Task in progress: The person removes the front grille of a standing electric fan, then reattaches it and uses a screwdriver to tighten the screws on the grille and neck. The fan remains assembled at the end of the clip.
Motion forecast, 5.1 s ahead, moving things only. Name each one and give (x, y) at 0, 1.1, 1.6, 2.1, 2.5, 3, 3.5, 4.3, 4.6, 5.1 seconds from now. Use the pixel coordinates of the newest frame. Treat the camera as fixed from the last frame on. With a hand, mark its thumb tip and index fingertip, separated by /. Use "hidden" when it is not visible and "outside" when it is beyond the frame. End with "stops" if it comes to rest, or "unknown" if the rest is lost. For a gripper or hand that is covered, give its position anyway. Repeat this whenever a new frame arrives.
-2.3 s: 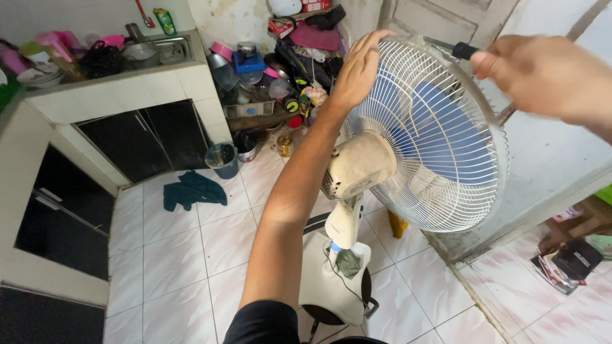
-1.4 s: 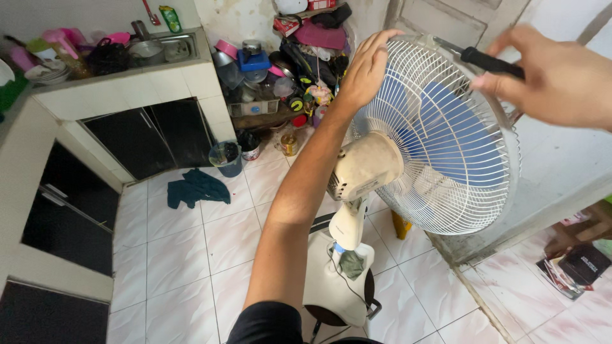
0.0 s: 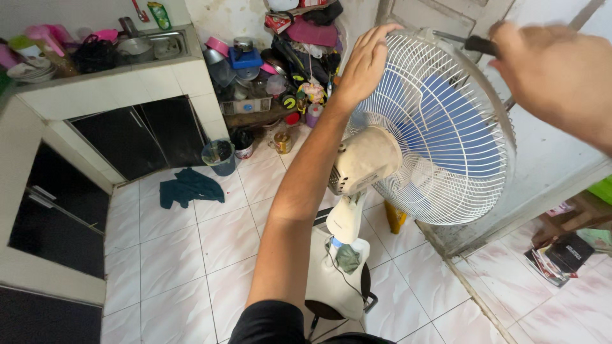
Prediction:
white standing fan with blue blades: (398, 149) (406, 157) (410, 160) (405, 181) (434, 204) (438, 199) (424, 206) (433, 190) (424, 188) (430, 187)
black-handled screwdriver: (474, 43) (536, 52) (499, 160) (465, 261) (571, 210) (524, 164) (514, 168) (513, 149) (515, 118) (562, 175)
left hand: (378, 43)/(395, 26) (394, 49)/(397, 26) (372, 187)/(335, 153) (345, 152)/(337, 129) (311, 229)/(315, 196) (395, 276)/(317, 237) (344, 236)/(295, 212) (359, 252)/(317, 220) (410, 296)/(352, 248) (440, 306)/(417, 242)
right hand: (495, 70)/(501, 44) (551, 61)/(551, 67) (531, 175)/(513, 166) (464, 276)/(452, 258) (556, 228)/(533, 213) (518, 169)/(503, 153) (507, 168)/(500, 149) (506, 150)/(503, 134) (498, 132)/(509, 120) (555, 186)/(539, 178)

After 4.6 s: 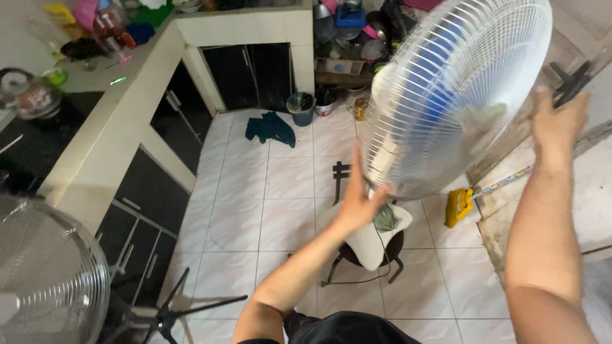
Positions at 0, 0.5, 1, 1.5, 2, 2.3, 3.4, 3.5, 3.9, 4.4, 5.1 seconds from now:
white standing fan with blue blades: (435, 119) (428, 103) (411, 101) (433, 112) (434, 101) (435, 96) (424, 104) (423, 104) (426, 120) (443, 140) (442, 142)
black-handled screwdriver: (570, 86) (562, 119) (519, 38) (512, 14) (508, 1) outside (551, 34) (517, 105) (394, 176) (388, 170) (387, 167)
left hand: (386, 186)/(355, 145) (408, 200)/(408, 152) (453, 1)/outside outside/(563, 22) outside outside unknown
right hand: (545, 98)/(564, 89) (548, 126)/(544, 124) (513, 58)/(529, 48) (508, 28)/(526, 20) (506, 12)/(526, 3) (513, 8)/(530, 9) (518, 56)/(532, 64) (495, 121)/(503, 124) (388, 181)/(390, 181) (381, 173)/(392, 170) (383, 177)/(390, 165)

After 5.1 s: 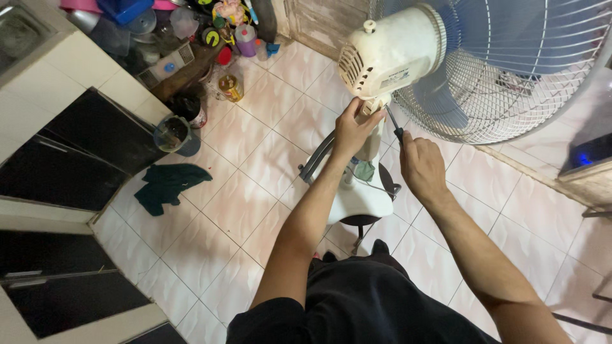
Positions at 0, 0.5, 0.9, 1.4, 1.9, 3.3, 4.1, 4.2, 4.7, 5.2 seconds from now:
white standing fan with blue blades: (426, 65) (425, 61) (428, 62) (428, 63) (431, 67) (434, 65) (401, 53) (398, 55) (405, 63) (408, 64)
black-handled screwdriver: (400, 134) (400, 133) (411, 133) (402, 132) (405, 124) (422, 133) (414, 109) (413, 108) (405, 103) (403, 102)
left hand: (383, 112)/(374, 99) (382, 111)/(371, 94) (383, 114)/(373, 97) (383, 115)/(373, 97) (385, 116)/(374, 101) (388, 116)/(360, 78) (377, 90)/(320, 62) (376, 91)/(318, 65) (381, 93)/(323, 67) (384, 95)/(325, 69)
right hand: (402, 145)/(405, 130) (396, 144)/(396, 139) (409, 142)/(413, 132) (403, 139)/(403, 136) (411, 120)/(412, 134) (420, 141)/(420, 143) (417, 116)/(416, 108) (416, 115)/(414, 107) (412, 110)/(407, 106) (409, 107)/(404, 103)

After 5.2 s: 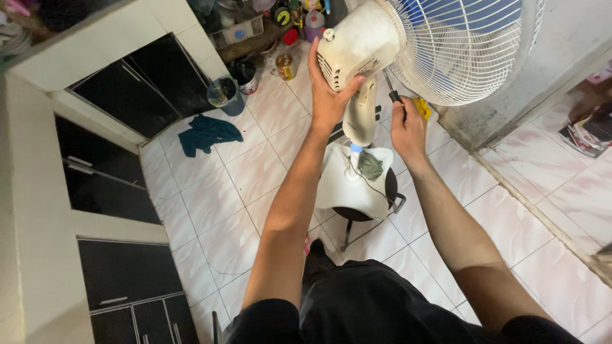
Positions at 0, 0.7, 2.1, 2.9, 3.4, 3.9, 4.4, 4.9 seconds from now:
white standing fan with blue blades: (392, 55) (394, 49) (408, 49) (406, 44) (407, 44) (421, 43) (429, 44) (430, 41)
black-handled screwdriver: (395, 97) (395, 94) (396, 92) (391, 92) (407, 84) (414, 83) (416, 80) (413, 84)
left hand: (363, 79)/(317, 39) (367, 74)/(318, 36) (392, 76)/(388, 67) (393, 76)/(387, 69) (389, 82)/(387, 70) (386, 119)/(370, 84) (385, 126)/(370, 85) (385, 125)/(369, 85)
right hand: (398, 103)/(396, 99) (398, 102)/(397, 97) (393, 100)/(397, 93) (392, 99)/(384, 100) (406, 87)/(401, 100) (409, 96)/(419, 87) stops

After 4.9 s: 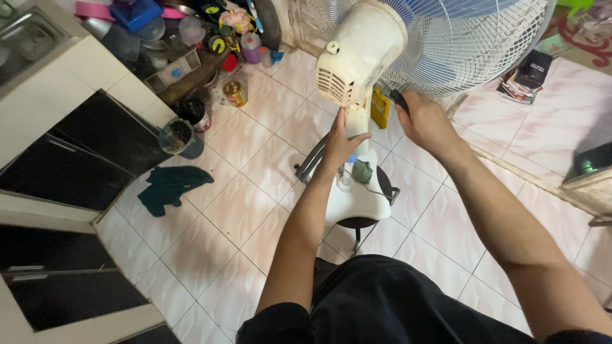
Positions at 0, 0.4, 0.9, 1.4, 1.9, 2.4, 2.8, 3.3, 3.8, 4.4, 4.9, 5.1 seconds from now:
white standing fan with blue blades: (390, 50) (387, 50) (395, 51) (396, 69) (400, 75) (356, 69) (339, 73) (325, 76) (323, 77) (322, 75) (329, 73) (335, 74)
black-handled screwdriver: (396, 96) (397, 90) (414, 117) (375, 150) (390, 139) (388, 122) (383, 119) (377, 114) (376, 114) (376, 115) (380, 116) (388, 118)
left hand: (370, 137)/(343, 103) (369, 136)/(341, 102) (363, 139)/(349, 103) (366, 140)/(358, 106) (379, 139)/(361, 111) (375, 131)/(349, 112) (367, 130)/(340, 117) (363, 131)/(335, 118) (365, 131)/(336, 117) (365, 132)/(336, 118) (369, 132)/(338, 117) (373, 132)/(342, 116)
right hand: (397, 105)/(405, 98) (399, 92)/(399, 105) (413, 124)/(413, 122) (375, 159)/(376, 154) (389, 149)/(396, 142) (394, 126)/(394, 126) (386, 117)/(382, 125) (386, 121)/(381, 113) (380, 119)/(379, 117) (380, 114)/(382, 129) (384, 111)/(389, 124) (391, 109)/(394, 126)

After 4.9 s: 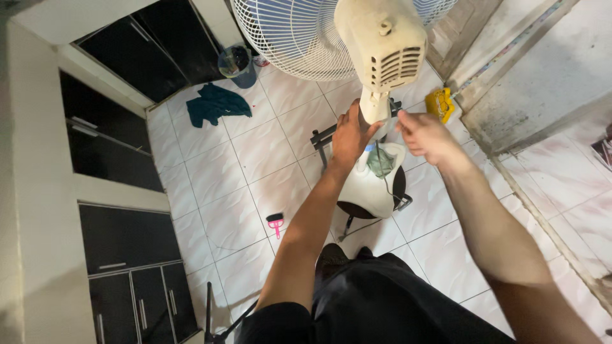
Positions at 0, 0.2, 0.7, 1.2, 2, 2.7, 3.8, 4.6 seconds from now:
white standing fan with blue blades: (365, 50) (371, 53) (369, 44) (345, 72) (342, 63) (345, 67) (343, 63) (340, 60)
black-handled screwdriver: (399, 114) (404, 118) (415, 105) (416, 91) (416, 85) (423, 83) (419, 103) (426, 86)
left hand: (382, 126)/(357, 98) (386, 128)/(362, 100) (390, 122)/(366, 97) (404, 113)/(370, 103) (403, 111)/(369, 101) (406, 112)/(372, 101) stops
right hand: (404, 110)/(405, 125) (411, 110)/(406, 129) (423, 100)/(414, 118) (418, 86)/(416, 94) (417, 87)/(417, 97) (435, 92)/(435, 90) (422, 106)/(419, 102) (437, 94)/(425, 89)

